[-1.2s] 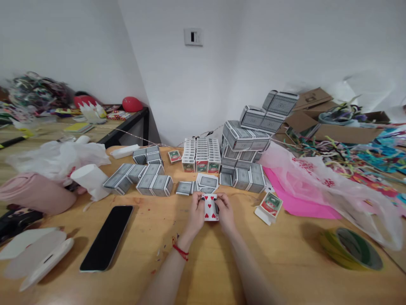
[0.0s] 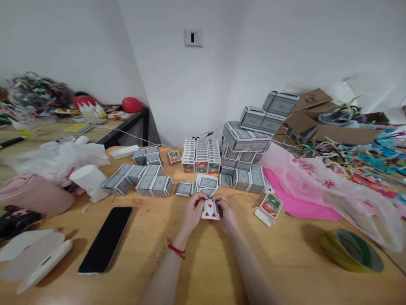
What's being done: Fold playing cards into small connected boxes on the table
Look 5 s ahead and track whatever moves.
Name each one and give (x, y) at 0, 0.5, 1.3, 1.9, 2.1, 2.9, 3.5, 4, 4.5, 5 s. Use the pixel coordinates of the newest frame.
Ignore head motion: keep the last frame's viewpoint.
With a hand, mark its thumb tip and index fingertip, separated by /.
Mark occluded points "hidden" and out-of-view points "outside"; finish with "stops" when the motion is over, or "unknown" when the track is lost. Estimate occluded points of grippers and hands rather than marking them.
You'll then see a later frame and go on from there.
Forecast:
red hearts playing card: (211, 209) (203, 214) (203, 212) (203, 211) (208, 203) (204, 204) (208, 203) (209, 208) (208, 207) (203, 213)
left hand: (204, 202)/(208, 201) (203, 203)/(207, 203) (207, 206)/(206, 206) (203, 200)/(203, 200) (206, 201)/(201, 195) (202, 200)/(201, 195) (202, 200)/(205, 198) (202, 204)/(208, 201) (202, 203)/(207, 198) (199, 204)/(205, 206)
right hand: (217, 202)/(215, 201) (209, 207)/(206, 209) (204, 209)/(203, 213) (204, 208)/(202, 208) (211, 202)/(209, 200) (211, 202)/(210, 202) (213, 201)/(213, 199) (216, 205)/(215, 203) (214, 204)/(214, 203) (212, 202)/(208, 205)

